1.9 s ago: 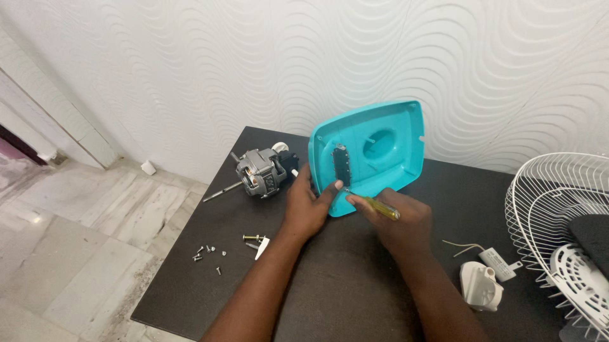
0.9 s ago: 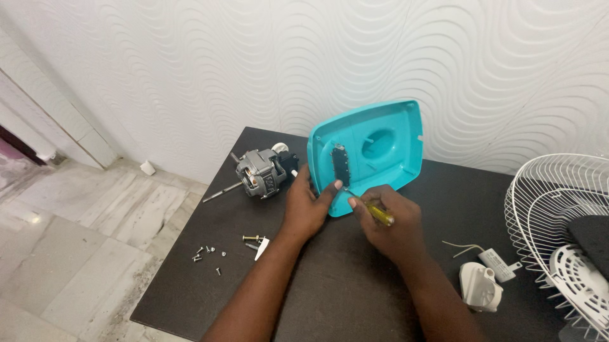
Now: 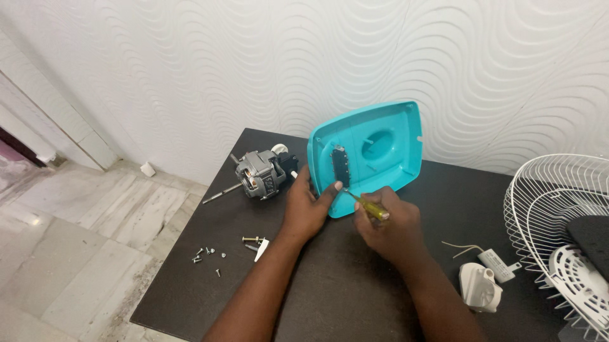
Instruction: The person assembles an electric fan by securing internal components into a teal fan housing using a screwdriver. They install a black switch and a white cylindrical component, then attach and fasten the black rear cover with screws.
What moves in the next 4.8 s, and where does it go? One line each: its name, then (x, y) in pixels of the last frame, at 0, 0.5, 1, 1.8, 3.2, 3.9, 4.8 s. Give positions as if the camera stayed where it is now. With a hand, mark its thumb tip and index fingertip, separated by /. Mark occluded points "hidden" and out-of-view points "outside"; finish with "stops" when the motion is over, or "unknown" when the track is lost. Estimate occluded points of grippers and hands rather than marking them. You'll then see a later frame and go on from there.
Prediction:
right hand: (357, 206)/(368, 199) (351, 204)/(361, 200) (361, 198)/(380, 210) (361, 198)/(380, 211) (357, 200)/(371, 198) (362, 191)/(382, 210) (356, 203)/(361, 196)

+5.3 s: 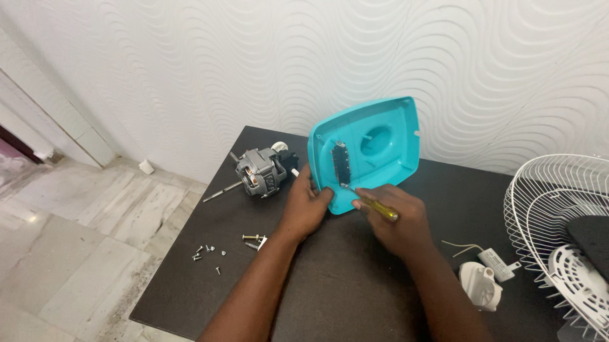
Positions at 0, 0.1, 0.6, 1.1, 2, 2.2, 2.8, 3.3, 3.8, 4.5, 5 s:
teal plastic fan base housing: (364, 151) (363, 151) (372, 159) (380, 166) (383, 170) (382, 171) (379, 170) (379, 172) (381, 178) (382, 174) (383, 169)
yellow-handled screwdriver: (376, 204) (376, 204) (386, 197) (397, 198) (391, 204) (392, 204) (385, 207) (386, 211) (388, 213) (415, 203) (400, 201)
left hand: (331, 190)/(328, 165) (331, 190)/(329, 164) (337, 188)/(334, 165) (345, 186)/(339, 167) (351, 187)/(341, 164) (349, 186)/(342, 163) (348, 189)/(341, 174) (348, 188)/(341, 172) (323, 171)/(317, 156) (323, 173)/(311, 149) (324, 177)/(312, 151)
right hand: (355, 205)/(358, 189) (355, 202)/(358, 190) (361, 189)/(364, 192) (375, 185)/(376, 190) (370, 188)/(373, 187) (372, 187)/(374, 187) (364, 192)/(368, 189) (363, 192)/(366, 189) (368, 192)/(371, 188) (397, 186)/(401, 185) (381, 188)/(380, 194)

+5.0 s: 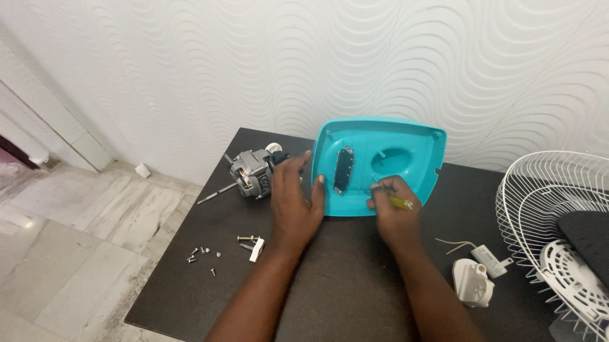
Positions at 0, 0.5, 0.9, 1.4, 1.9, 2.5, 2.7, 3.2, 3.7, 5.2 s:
teal plastic fan base housing: (378, 167) (377, 165) (375, 164) (368, 166) (372, 168) (378, 180) (377, 178) (374, 176) (367, 170) (374, 168)
yellow-handled screwdriver: (396, 199) (396, 200) (396, 200) (403, 206) (404, 203) (408, 201) (408, 200) (403, 208) (397, 215) (426, 213)
left hand: (319, 176)/(306, 151) (362, 217)/(365, 207) (360, 218)/(365, 207) (359, 216)/(364, 209) (360, 216)/(362, 207) (366, 221)/(364, 218) (368, 224)/(362, 219) (370, 218)/(364, 214) (372, 219)/(364, 216) (377, 218)/(370, 213)
right hand: (376, 187)/(375, 192) (375, 186)/(372, 193) (376, 185)/(372, 198) (387, 184)/(381, 197) (384, 187)/(379, 198) (386, 186)/(381, 198) (386, 186)/(378, 197) (378, 193)/(374, 202) (376, 198)/(377, 198) (418, 211)/(440, 210)

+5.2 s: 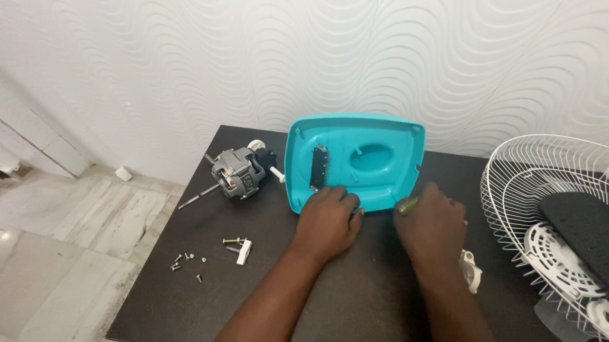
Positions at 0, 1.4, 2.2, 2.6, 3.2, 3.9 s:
teal plastic fan base housing: (355, 162) (353, 167) (364, 180) (360, 180) (350, 183) (350, 183)
yellow-handled screwdriver: (409, 204) (396, 195) (380, 209) (394, 203) stops
white cylindrical capacitor with wires: hidden (376, 195) (368, 194) (368, 196) (365, 187) (372, 182)
left hand: (360, 213)/(354, 209) (363, 214)/(351, 216) (357, 202)/(352, 180) (357, 201)/(357, 187) (355, 193)/(348, 182) (367, 201)/(351, 177)
right hand: (401, 203)/(422, 201) (379, 181)/(389, 175) (367, 189)/(376, 179) (379, 189)/(380, 180) (372, 194)/(385, 179) (382, 187)/(390, 177)

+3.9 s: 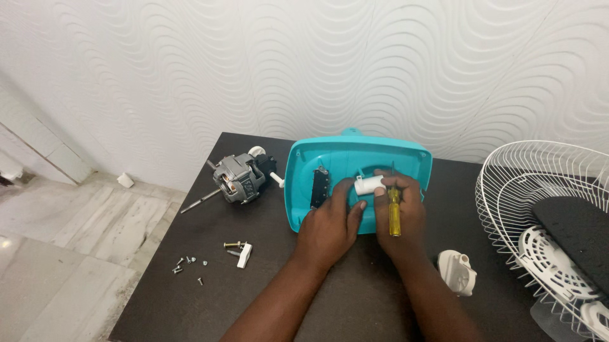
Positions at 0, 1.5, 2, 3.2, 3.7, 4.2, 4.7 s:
yellow-handled screwdriver: (394, 208) (366, 219) (359, 221) stops
white cylindrical capacitor with wires: (369, 185) (347, 197) (342, 199) (339, 197) (339, 199) (339, 199) (345, 194)
left hand: (364, 204)/(349, 180) (351, 255)/(343, 238) (342, 265)/(337, 240) (213, 271)/(193, 263) (208, 271)/(200, 267) (319, 246)/(315, 237) (346, 210)/(345, 202)
right hand: (379, 190)/(387, 180) (345, 207)/(359, 191) (341, 211)/(351, 193) (338, 210)/(350, 191) (336, 211)/(349, 192) (339, 211)/(349, 193) (348, 204)/(354, 189)

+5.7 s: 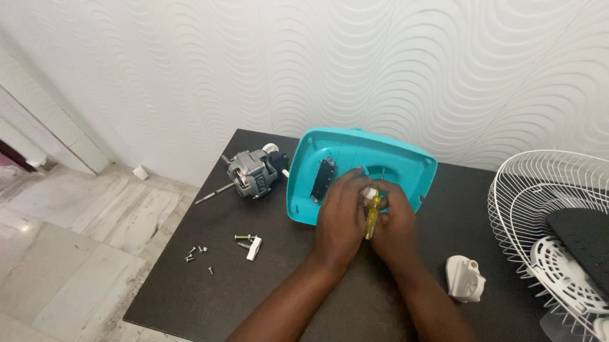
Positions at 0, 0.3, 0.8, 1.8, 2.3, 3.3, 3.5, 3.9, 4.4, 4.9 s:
teal plastic fan base housing: (361, 178) (366, 174) (365, 175) (369, 188) (367, 189) (369, 188) (368, 189) stops
yellow-handled screwdriver: (373, 213) (377, 210) (380, 209) (395, 210) (389, 212) (397, 218) (392, 221) (392, 223) (390, 227) (377, 220)
white cylindrical capacitor with wires: (370, 193) (373, 190) (375, 186) (379, 189) (374, 191) (384, 195) (381, 198) (386, 198) (385, 199) (383, 202)
left hand: (366, 193)/(366, 179) (370, 197)/(366, 180) (360, 191)/(359, 181) (369, 207)/(361, 202) (369, 205)/(360, 202) (366, 204)/(362, 201) (366, 203)/(362, 200) (366, 203)/(362, 201) (365, 203)/(361, 200) (363, 202)/(361, 196)
right hand: (363, 199)/(372, 185) (366, 197)/(374, 183) (371, 194)/(382, 181) (384, 196)/(393, 183) (376, 195)/(388, 185) (376, 202)/(389, 186) (372, 207)/(387, 188) (377, 203)/(392, 188) (372, 205)/(390, 188) (366, 211)/(378, 196)

